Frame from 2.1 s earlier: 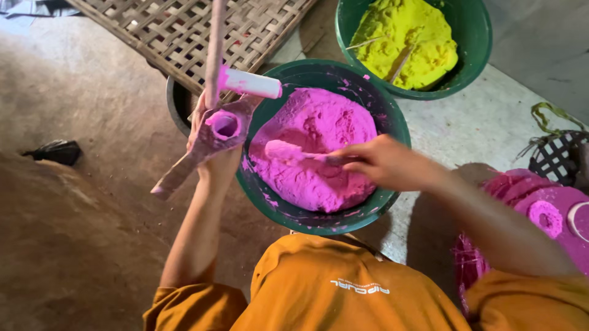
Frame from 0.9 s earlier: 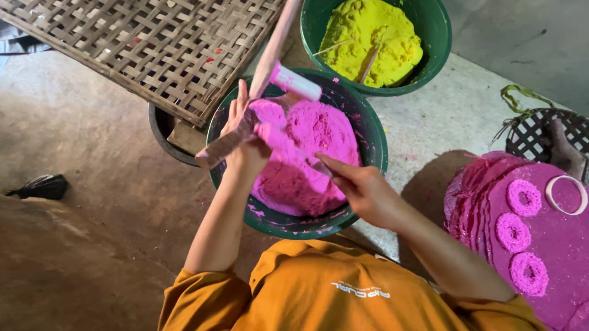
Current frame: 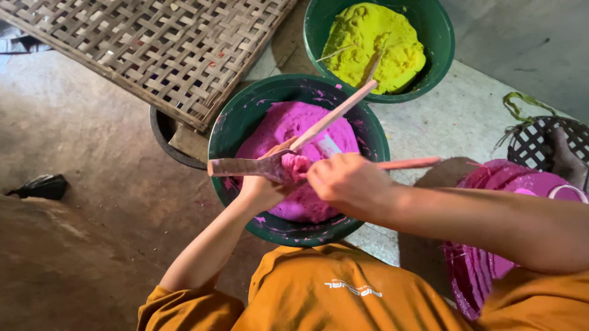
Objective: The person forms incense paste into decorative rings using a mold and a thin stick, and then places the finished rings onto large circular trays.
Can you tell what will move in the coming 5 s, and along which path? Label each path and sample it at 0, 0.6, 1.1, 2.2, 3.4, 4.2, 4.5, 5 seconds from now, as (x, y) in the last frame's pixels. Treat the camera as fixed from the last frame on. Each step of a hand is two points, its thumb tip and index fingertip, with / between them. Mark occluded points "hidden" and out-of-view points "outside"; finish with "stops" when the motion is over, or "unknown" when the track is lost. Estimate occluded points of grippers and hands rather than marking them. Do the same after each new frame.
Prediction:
wooden press mold with brass nozzle: (287, 161) (268, 139) (255, 126) (240, 69) (565, 304) outside outside (541, 261)
wooden spatula stick with pink paste: (368, 167) (383, 158) (376, 156) (332, 163) (325, 160) stops
white guide ring: (568, 196) (568, 196) (568, 196) (568, 196) (568, 196) (451, 182) (486, 202) (488, 210)
stack of round magenta trays: (525, 225) (525, 225) (525, 225) (525, 225) (525, 225) (508, 248) (564, 259) (532, 251)
left hand: (306, 175)/(298, 132) (284, 152)/(266, 117) (273, 136)/(253, 104) (258, 103)/(254, 88) (543, 254)/(563, 242) (406, 218)/(387, 208) (454, 226)/(475, 176) (532, 186)/(540, 173)
right hand: (325, 179)/(327, 173) (345, 166)/(344, 159) (337, 159)/(337, 152) (330, 154)/(328, 115) outside/(544, 323) outside outside outside/(520, 292)

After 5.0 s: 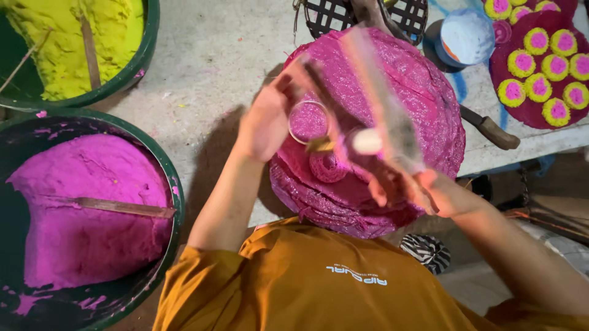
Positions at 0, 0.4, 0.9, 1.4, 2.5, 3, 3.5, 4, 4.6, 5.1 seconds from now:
wooden press mold with brass nozzle: (364, 143) (351, 108) (321, 102) (313, 92) (469, 102) (363, 77) (349, 66) (329, 67) (465, 65) (502, 87)
white guide ring: (308, 122) (308, 122) (308, 122) (308, 122) (327, 83) (318, 91) (318, 91) (318, 91) (327, 84) (359, 114)
left hand: (286, 99)/(310, 58) (257, 52)/(271, 29) (231, 48)/(240, 42) (221, 21)/(237, 20) (325, 112)/(329, 48) outside/(299, 1) (265, 12)/(280, 18) outside/(262, 9) (335, 111)/(320, 48) (348, 136)/(344, 128)
right hand: (422, 176)/(370, 176) (411, 115)/(393, 144) (363, 102)/(368, 151) (353, 100)/(361, 135) (540, 139)/(444, 142) (402, 81)/(395, 127) (378, 67)/(392, 109) (360, 71)/(371, 109) (508, 92)/(452, 119) (544, 124)/(476, 136)

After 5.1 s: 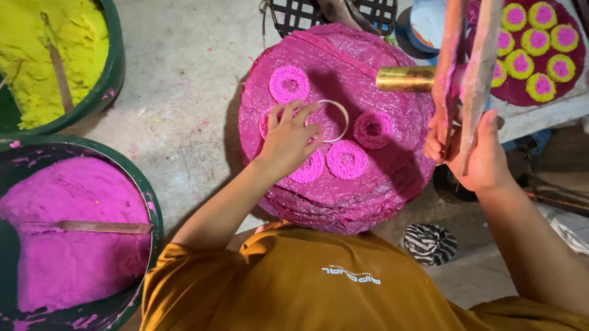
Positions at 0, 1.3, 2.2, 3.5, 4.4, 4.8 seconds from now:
wooden press mold with brass nozzle: (457, 81) (330, 92) (449, 100) (409, 281) (214, 175) (198, 178)
white guide ring: (328, 121) (320, 125) (322, 127) (393, 74) (344, 52) (343, 49)
left hand: (321, 144)/(317, 136) (260, 50)/(267, 64) (322, 148)/(328, 93) (399, 292)/(395, 279) (236, 203)/(240, 196) (217, 202)/(216, 191)
right hand: (500, 113)/(441, 130) (360, 92)/(366, 108) (494, 131)/(446, 146) (477, 298)/(455, 262) (360, 67)/(363, 38) (354, 65)/(357, 47)

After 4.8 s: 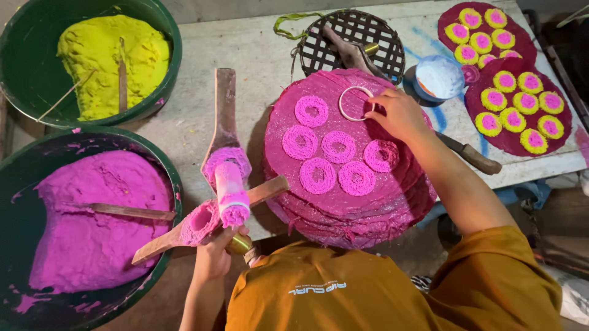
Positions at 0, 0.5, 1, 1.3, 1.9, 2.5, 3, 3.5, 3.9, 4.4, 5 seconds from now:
wooden press mold with brass nozzle: (219, 200) (210, 203) (216, 203) (210, 209) (199, 205) (75, 267) outside outside outside (83, 248) (26, 246)
wooden spatula stick with pink paste: (131, 211) (131, 211) (131, 211) (131, 211) (131, 211) (131, 211) (112, 201) (129, 232) (129, 238) (138, 183) (109, 249)
white guide ring: (357, 103) (355, 107) (352, 112) (346, 114) stops
left hand: (233, 224)/(234, 215) (225, 225)/(227, 216) (230, 227)/(233, 216) (223, 233)/(225, 220) (219, 226)/(213, 209) (97, 248)/(54, 239) (25, 294)/outside (28, 303)/outside outside (95, 252)/(64, 233) (45, 245)/outside
right hand: (366, 117)/(369, 103) (356, 139)/(355, 135) (364, 103)/(363, 98) (338, 131)/(339, 125) (337, 147)/(337, 135) (148, 220)/(95, 230) (135, 193)/(118, 194) (138, 237)/(99, 242) (142, 235)/(137, 238) (124, 214)/(111, 220) (122, 254)/(74, 241)

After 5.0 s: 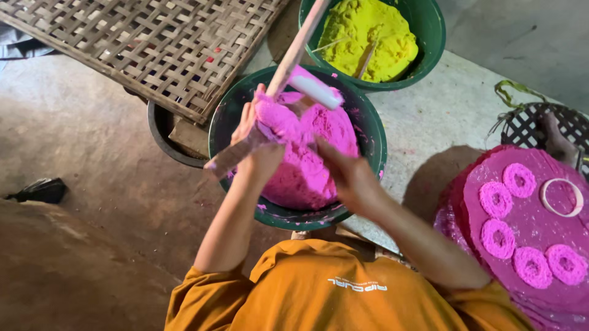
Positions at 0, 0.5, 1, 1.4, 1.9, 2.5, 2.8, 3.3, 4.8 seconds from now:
wooden press mold with brass nozzle: (274, 115) (277, 112) (293, 137) (284, 142) (282, 141) (280, 134) (247, 116) (262, 105) (444, 213)
wooden spatula stick with pink paste: (322, 156) (324, 158) (368, 137) (409, 137) (404, 140) (374, 156) (367, 144) (337, 143) (309, 165)
left hand: (281, 122)/(262, 92) (285, 117)/(281, 97) (306, 151)/(301, 120) (298, 153)/(293, 131) (282, 142)/(284, 111) (303, 149)/(286, 113) (270, 126)/(256, 102) (273, 117)/(264, 90) (409, 236)/(414, 207)
right hand: (326, 166)/(313, 134) (329, 168)/(322, 141) (326, 143)/(322, 136) (355, 155)/(349, 147) (353, 158)/(347, 151) (317, 152)/(323, 142) (357, 150)/(342, 131) (340, 153)/(331, 138) (529, 253)/(557, 196)

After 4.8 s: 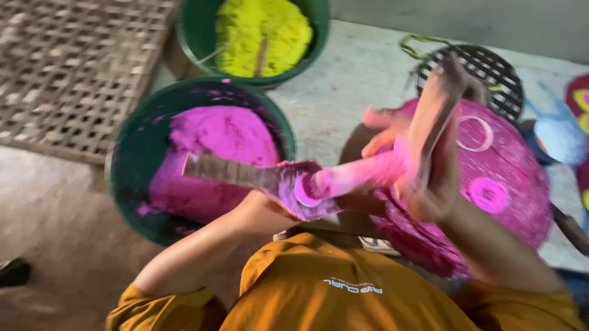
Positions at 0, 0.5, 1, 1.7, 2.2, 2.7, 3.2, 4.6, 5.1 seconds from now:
wooden press mold with brass nozzle: (336, 182) (456, 220) (574, 220) outside outside outside (515, 219) (484, 171) (465, 166)
white guide ring: (473, 133) (473, 133) (473, 133) (432, 146) (423, 151) (431, 187) (424, 195) stops
stack of round magenta trays: (465, 182) (465, 182) (424, 168) (438, 187) (424, 180) stops
left hand: (323, 212)/(321, 184) (449, 252)/(469, 229) (411, 86)/(400, 86) (378, 180)/(359, 169) (424, 138)/(422, 134) (441, 167)/(440, 163) (479, 114)/(529, 128) (429, 110)/(441, 107) (416, 100)/(432, 104)
right hand: (400, 194)/(404, 136) (475, 270)/(512, 190) (541, 281)/(544, 243) (582, 279)/(565, 231) (574, 296)/(571, 251) (588, 314)/outside (573, 264)/(494, 254) (519, 187)/(515, 230) (500, 188)/(490, 225)

